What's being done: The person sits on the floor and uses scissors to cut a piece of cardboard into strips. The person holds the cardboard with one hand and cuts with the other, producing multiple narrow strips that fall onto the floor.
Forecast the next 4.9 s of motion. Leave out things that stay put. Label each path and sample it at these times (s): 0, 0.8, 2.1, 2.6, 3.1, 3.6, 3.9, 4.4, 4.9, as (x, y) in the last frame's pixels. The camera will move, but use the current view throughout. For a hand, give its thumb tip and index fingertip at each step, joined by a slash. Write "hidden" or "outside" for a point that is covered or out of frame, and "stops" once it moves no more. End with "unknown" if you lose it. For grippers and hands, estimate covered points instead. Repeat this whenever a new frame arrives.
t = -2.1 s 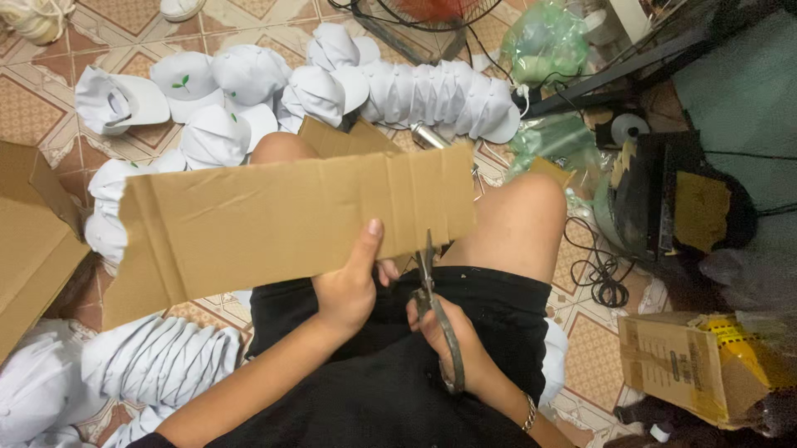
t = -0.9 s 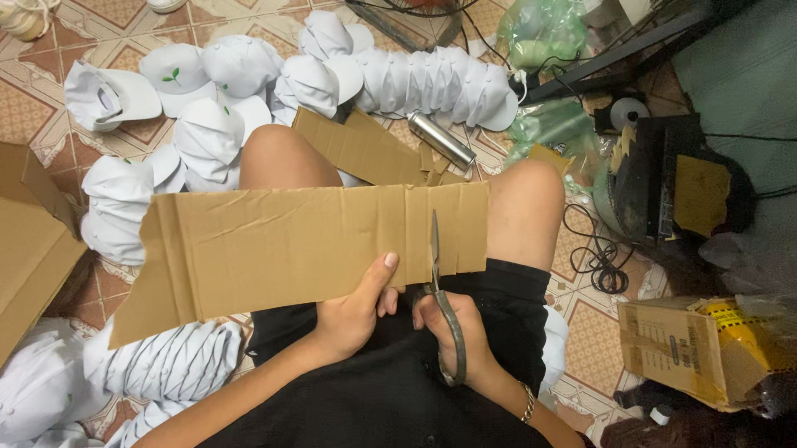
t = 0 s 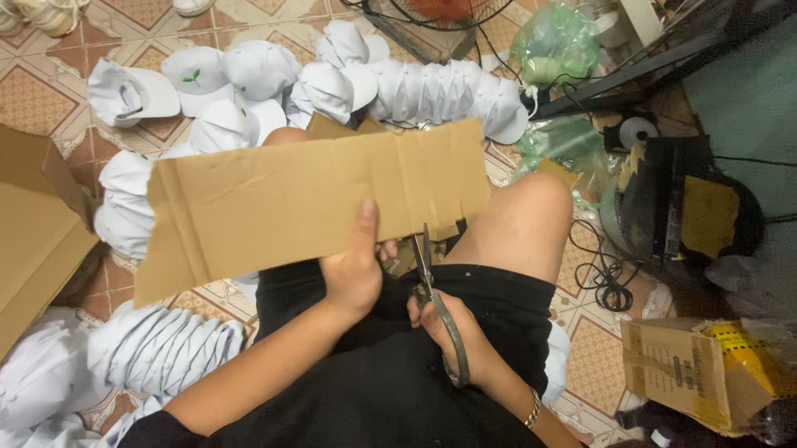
long brown cardboard piece: (316, 204) (346, 219) (354, 220) (372, 215) (390, 231) (396, 238) (405, 237) (368, 190) (398, 207)
large metal scissors: (431, 291) (437, 290) (443, 289) (435, 290) (443, 289) (448, 290) (451, 287) (428, 289) (428, 289)
left hand: (368, 206)/(384, 220) (405, 230)/(410, 258) (370, 227)/(379, 234) (391, 228)/(401, 247) (403, 245)/(413, 264) (410, 255)/(414, 276) (403, 255)/(417, 273) (342, 205)/(365, 219) (385, 227)/(402, 245)
right hand: (427, 304)/(416, 324) (424, 300)/(420, 327) (431, 304)/(422, 320) (432, 307)/(419, 323) (442, 304)/(423, 328) (433, 301)/(421, 323) (435, 290)/(422, 317) (430, 303)/(410, 324) (420, 303)/(412, 322)

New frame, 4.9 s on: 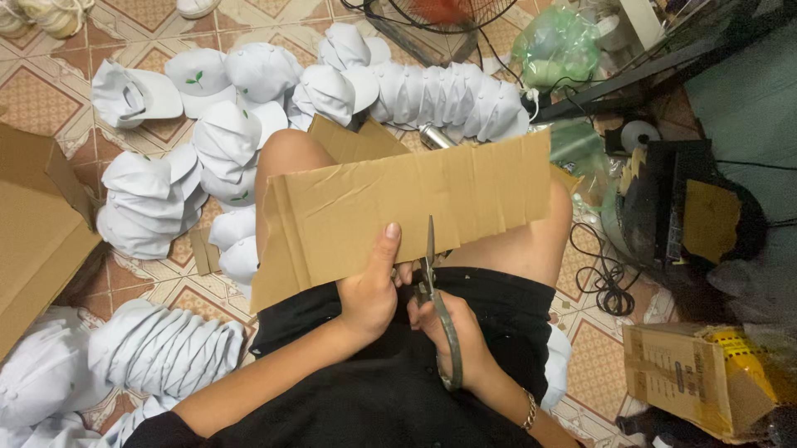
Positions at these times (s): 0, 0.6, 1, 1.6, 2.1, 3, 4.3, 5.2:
long brown cardboard piece: (403, 209) (423, 221) (426, 233) (454, 238) (420, 188) (432, 209) (428, 173) (476, 219)
large metal scissors: (432, 291) (442, 288) (441, 294) (452, 290) (438, 302) (434, 294) (429, 299) (441, 291)
left hand: (391, 228)/(407, 246) (408, 238)/(414, 259) (410, 251)/(414, 276) (372, 255)/(405, 270) (348, 213)/(362, 217) (378, 235)/(390, 256) (366, 201)/(386, 228) (411, 243)/(421, 270)
right hand: (424, 305)/(416, 324) (443, 301)/(422, 328) (433, 306)/(423, 332) (432, 298)/(424, 318) (441, 316)/(421, 334) (422, 310)/(422, 337) (428, 318)/(409, 330) (437, 301)/(416, 329)

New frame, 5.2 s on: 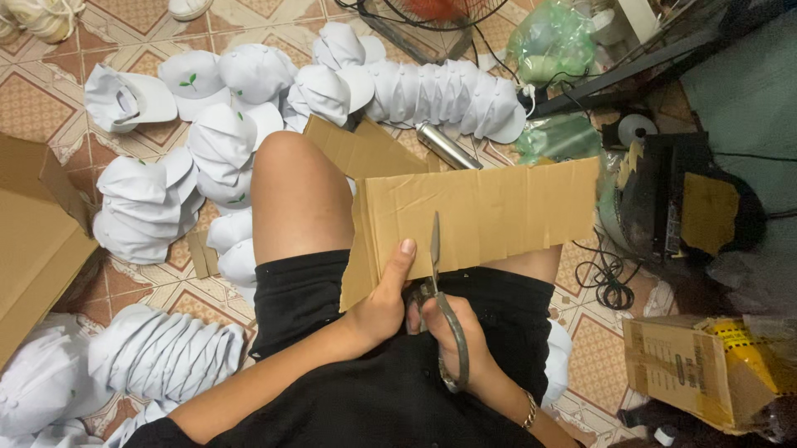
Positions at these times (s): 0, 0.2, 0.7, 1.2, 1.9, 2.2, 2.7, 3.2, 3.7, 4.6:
long brown cardboard piece: (471, 218) (471, 222) (514, 235) (470, 184) (474, 203) (503, 214) (509, 233) (484, 196) (501, 210) (510, 223)
left hand: (406, 243)/(417, 270) (407, 242)/(416, 267) (401, 258)/(406, 237) (384, 231)/(385, 234) (405, 234)/(401, 245) (416, 249)/(413, 260) (423, 257)/(418, 270) (407, 202)/(413, 228) (423, 212)/(417, 235) (429, 228)/(419, 253)
right hand: (433, 300)/(413, 329) (425, 301)/(413, 334) (424, 293)/(423, 317) (431, 307)/(427, 320) (413, 313)/(419, 339) (433, 307)/(417, 331) (431, 295)/(424, 324) (446, 315)/(421, 327) (451, 299)/(415, 330) (463, 287)/(426, 334)

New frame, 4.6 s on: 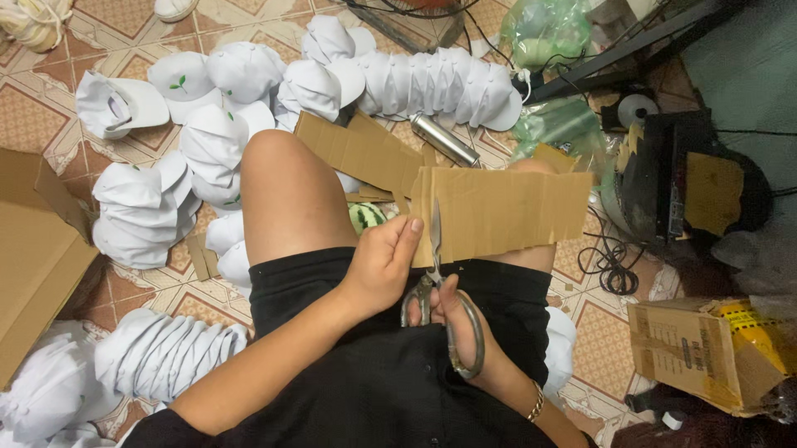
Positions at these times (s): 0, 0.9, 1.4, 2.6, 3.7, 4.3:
long brown cardboard piece: (501, 213) (505, 235) (548, 219) (481, 173) (402, 102) (341, 251)
large metal scissors: (437, 281) (436, 277) (459, 269) (588, 328) (559, 241) (534, 264)
left hand: (417, 221)/(410, 247) (424, 250)/(423, 283) (398, 250)/(398, 266) (484, 202)/(454, 190) (462, 155)/(461, 157) (448, 280)/(443, 273)
right hand: (455, 280)/(420, 328) (447, 276)/(417, 311) (457, 267)/(443, 306) (588, 308)/(560, 332) (538, 243)/(524, 250) (490, 266)/(499, 268)

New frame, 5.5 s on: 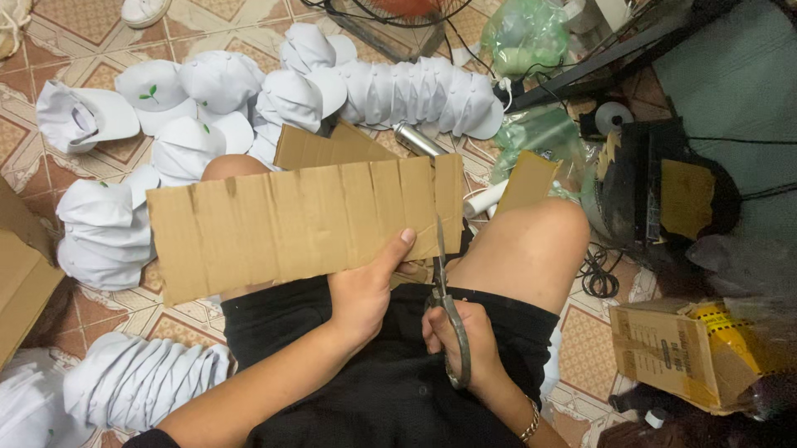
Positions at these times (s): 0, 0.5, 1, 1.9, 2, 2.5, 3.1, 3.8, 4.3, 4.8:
long brown cardboard piece: (308, 224) (326, 211) (325, 221) (309, 212) (311, 210) (335, 221) (336, 213) (337, 205) (350, 216) (343, 218)
left hand: (402, 235)/(401, 229) (388, 223)/(394, 220) (398, 231)/(404, 228) (377, 223)/(389, 216) (380, 218)/(394, 216) (408, 233)/(416, 236) (397, 231)/(410, 229) (381, 217)/(383, 211) (394, 229)/(399, 225) (393, 229)/(397, 221)
right hand: (431, 311)/(426, 335) (457, 301)/(433, 330) (444, 313)/(425, 329) (446, 315)/(428, 333) (443, 320)/(423, 334) (434, 311)/(426, 333) (427, 306)/(427, 334) (440, 323)/(424, 338) (443, 317)/(425, 335) (429, 315)/(431, 339)

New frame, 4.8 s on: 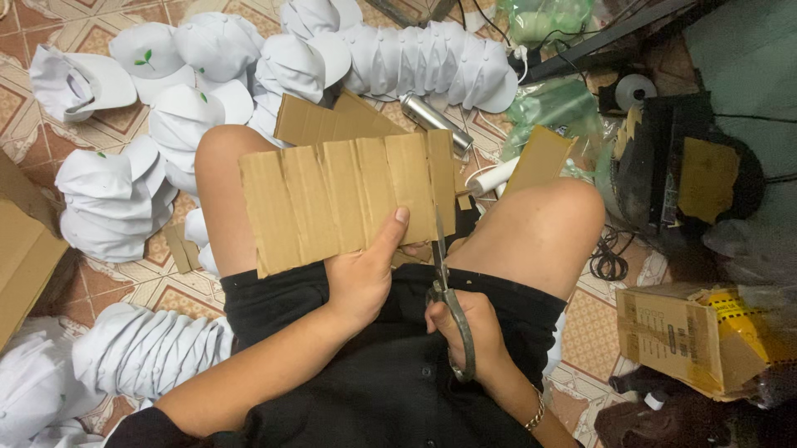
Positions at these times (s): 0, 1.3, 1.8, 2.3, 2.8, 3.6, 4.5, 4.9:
long brown cardboard piece: (345, 202) (378, 198) (373, 183) (395, 196) (394, 197) (383, 172) (395, 193) (402, 179)
left hand: (398, 215)/(402, 206) (417, 216)/(424, 225) (398, 211)/(406, 223) (419, 223)/(419, 231) (418, 223)/(419, 232) (380, 202)/(385, 204) (386, 216)/(405, 221) (391, 202)/(398, 205)
right hand: (433, 305)/(433, 329) (431, 299)/(425, 325) (453, 303)/(430, 322) (441, 301)/(422, 321) (432, 304)/(427, 329) (441, 305)/(426, 320) (432, 298)/(433, 326) (433, 307)/(419, 321)

